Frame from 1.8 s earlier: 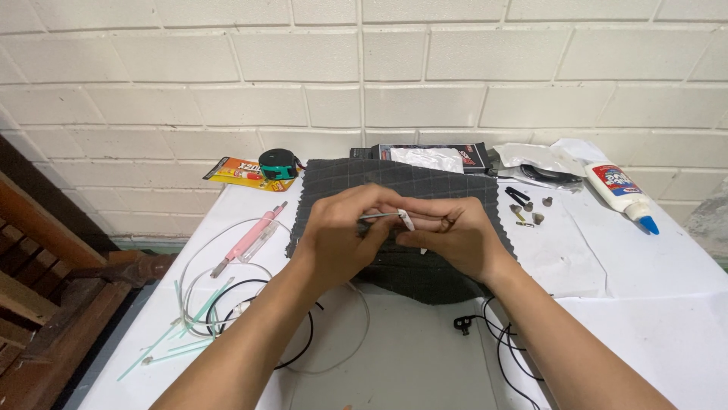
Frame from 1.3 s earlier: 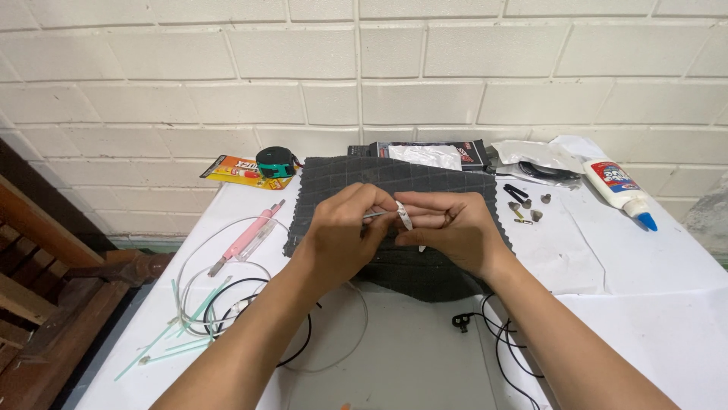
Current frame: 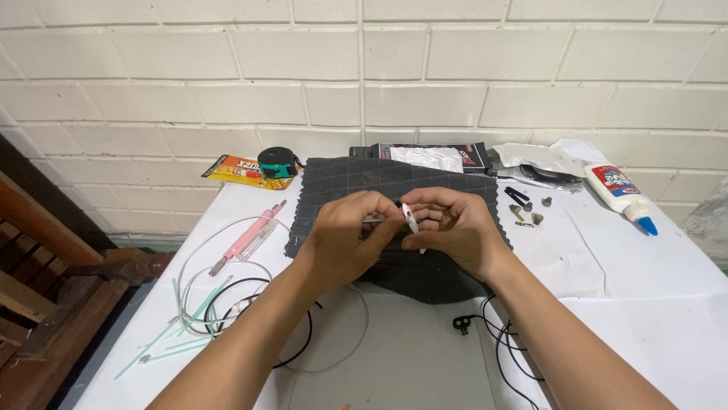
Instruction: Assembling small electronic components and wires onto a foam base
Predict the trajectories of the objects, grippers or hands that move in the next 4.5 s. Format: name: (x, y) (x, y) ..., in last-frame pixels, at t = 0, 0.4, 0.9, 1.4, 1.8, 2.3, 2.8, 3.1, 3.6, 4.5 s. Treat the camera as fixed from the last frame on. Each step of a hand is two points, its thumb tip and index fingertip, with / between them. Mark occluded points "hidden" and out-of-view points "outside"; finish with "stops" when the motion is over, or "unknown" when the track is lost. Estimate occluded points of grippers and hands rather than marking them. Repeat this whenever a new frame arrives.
small white plastic casing with a hole: (409, 218) (408, 219) (409, 218) (413, 213) (412, 216) (423, 203) (429, 208) (421, 209) (422, 214) (431, 209)
mint green cotton swab: (378, 220) (370, 216) (378, 213) (380, 222) (380, 227) (384, 211) (381, 208) (379, 210) (374, 217) (390, 209)
left hand: (402, 215)/(397, 223) (392, 203)/(385, 219) (398, 205)/(396, 211) (404, 219)/(405, 220) (405, 224)/(405, 232) (398, 209)/(405, 207) (390, 208)/(391, 202) (391, 206)/(392, 206) (391, 205)/(384, 225) (392, 203)/(376, 216)
right hand: (402, 248)/(406, 205) (402, 249)/(406, 205) (403, 248)/(407, 205) (405, 242)/(410, 200) (403, 246)/(409, 203) (414, 219)/(419, 186) (417, 202)/(428, 191) (407, 218)/(405, 206) (404, 214)/(398, 214) (414, 205)/(406, 212)

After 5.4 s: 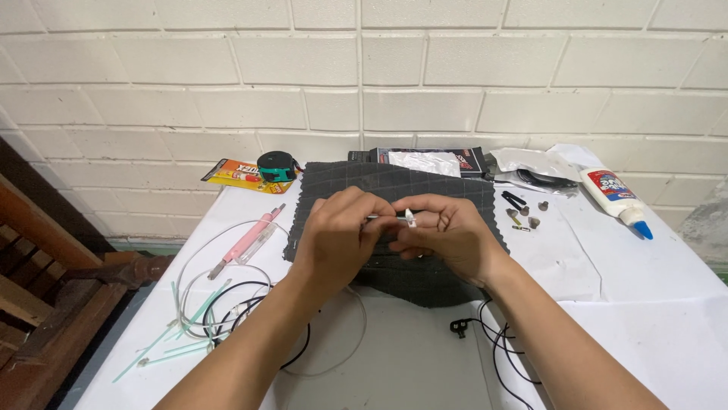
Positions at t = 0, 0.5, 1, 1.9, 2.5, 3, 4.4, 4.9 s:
small white plastic casing with a hole: (409, 219) (406, 218) (411, 223) (411, 216) (417, 211) (414, 204) (409, 218) (408, 228)
left hand: (396, 214)/(385, 222) (390, 211)/(385, 218) (391, 217)/(390, 218) (391, 213)/(390, 217) (387, 210)/(390, 213) (392, 221)/(385, 223) (216, 286)/(220, 280) (219, 261)/(223, 259)
right hand: (399, 236)/(395, 207) (403, 240)/(392, 199) (407, 242)/(400, 205) (408, 234)/(411, 167) (412, 227)/(408, 177) (399, 221)/(399, 214) (400, 231)/(409, 210) (397, 235)/(407, 218)

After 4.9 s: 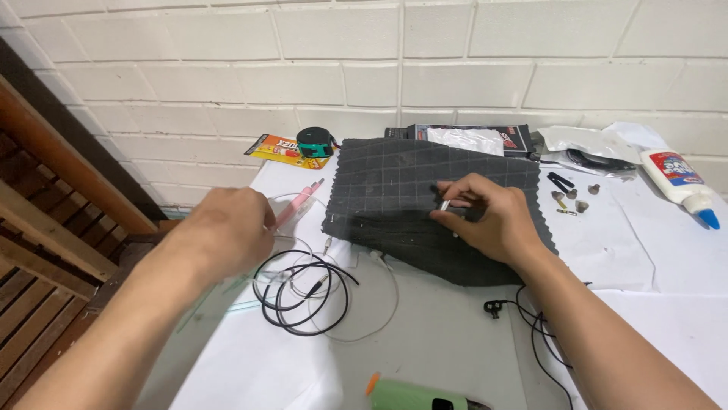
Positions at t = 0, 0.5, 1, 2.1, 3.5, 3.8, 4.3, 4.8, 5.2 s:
dark gray checked cloth: (430, 210) (430, 210) (442, 208) (460, 152) (443, 175) (444, 174) (436, 175) (438, 175) (429, 168)
small white plastic casing with a hole: (445, 206) (424, 232) hidden outside hidden hidden hidden (610, 140) (553, 154)
left hand: (263, 230)/(265, 228) (272, 210)/(280, 206) (366, 191)/(323, 179) (337, 107)/(329, 76) (395, 192)/(393, 176) (420, 196)/(418, 180) (489, 226)/(485, 215) (471, 217)/(473, 218) (430, 176)/(428, 170)
right hand: (433, 213)/(444, 196) (418, 247)/(418, 229) (530, 160)/(537, 168) (636, 78)/(721, 106) (474, 231)/(466, 226) (494, 254)/(488, 252) (545, 244)/(536, 244) (588, 167)/(603, 159) (540, 184)/(555, 176)

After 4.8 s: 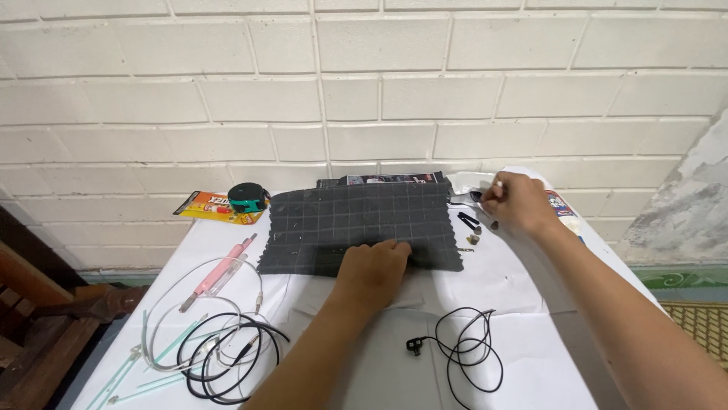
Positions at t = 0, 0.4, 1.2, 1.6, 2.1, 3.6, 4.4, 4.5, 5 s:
dark gray checked cloth: (361, 225) (353, 219) (335, 223) (336, 220) (332, 224) (353, 222) (361, 233) stops
small white plastic casing with a hole: (499, 184) (455, 201) hidden hidden (401, 173) (487, 223) (392, 217) (381, 228) (392, 233)
left hand: (394, 262)/(397, 261) (354, 226)/(354, 220) (382, 223)/(375, 227) (362, 220)/(364, 224) (378, 233)/(368, 234) (420, 257)/(380, 222) (316, 236)/(337, 201) (321, 231)/(349, 210) (319, 250)/(323, 219)
right hand: (487, 207)/(496, 201) (450, 226)/(460, 219) (392, 200)/(411, 193) (414, 210)/(427, 204) (397, 196)/(396, 188) (493, 235)/(491, 234) (394, 214)/(388, 227) (384, 225)/(377, 230) (396, 232)/(391, 222)

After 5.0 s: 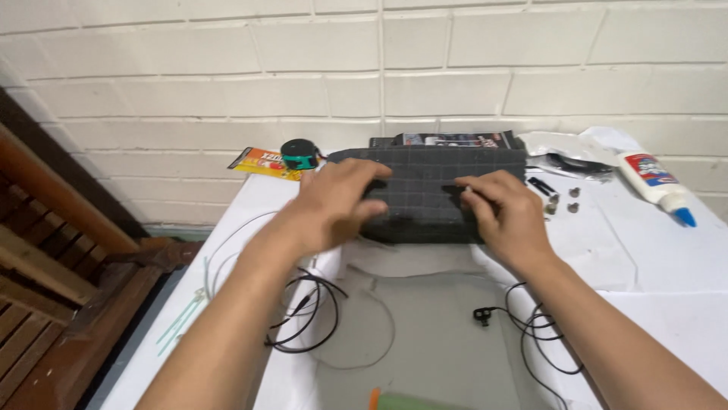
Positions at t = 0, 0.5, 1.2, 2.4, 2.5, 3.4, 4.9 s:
small white plastic casing with a hole: (469, 190) (452, 204) (449, 213) hidden hidden (448, 211) (448, 211)
mint green cotton swab: hidden hidden hidden (440, 202) (446, 207) (348, 212) (430, 212)
left hand: (383, 206)/(386, 174) (364, 264)/(345, 276) (185, 331)/(231, 289) (411, 223)/(408, 217) (419, 218)/(420, 220) (348, 229)/(365, 196) (424, 212)/(427, 202)
right hand: (464, 193)/(459, 182) (459, 207)/(449, 197) (454, 213)/(444, 195) (438, 229)/(436, 196) (443, 214)/(438, 204) (337, 270)/(336, 278) (444, 209)/(442, 213)

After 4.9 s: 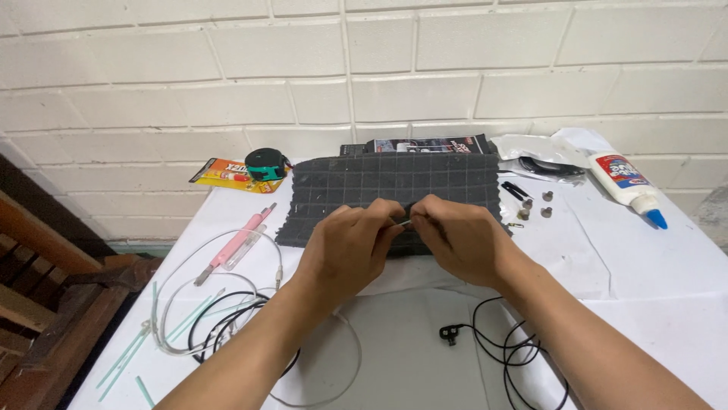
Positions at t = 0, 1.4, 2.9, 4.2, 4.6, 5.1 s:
mint green cotton swab: (403, 223) (432, 174) (406, 220) (382, 216) (420, 213) (427, 221)
black wired earphone: (449, 334) (449, 334) (449, 334) (452, 334) (459, 209) (464, 220)
left hand: (395, 224)/(397, 214) (323, 290)/(331, 278) (397, 231)/(400, 211) (357, 202)/(383, 221) (414, 212)/(413, 217) (415, 216)/(425, 227)
right hand: (417, 219)/(415, 223) (455, 181)/(448, 191) (414, 221)/(405, 224) (457, 355)/(449, 342) (463, 209)/(457, 205) (473, 215)/(459, 211)

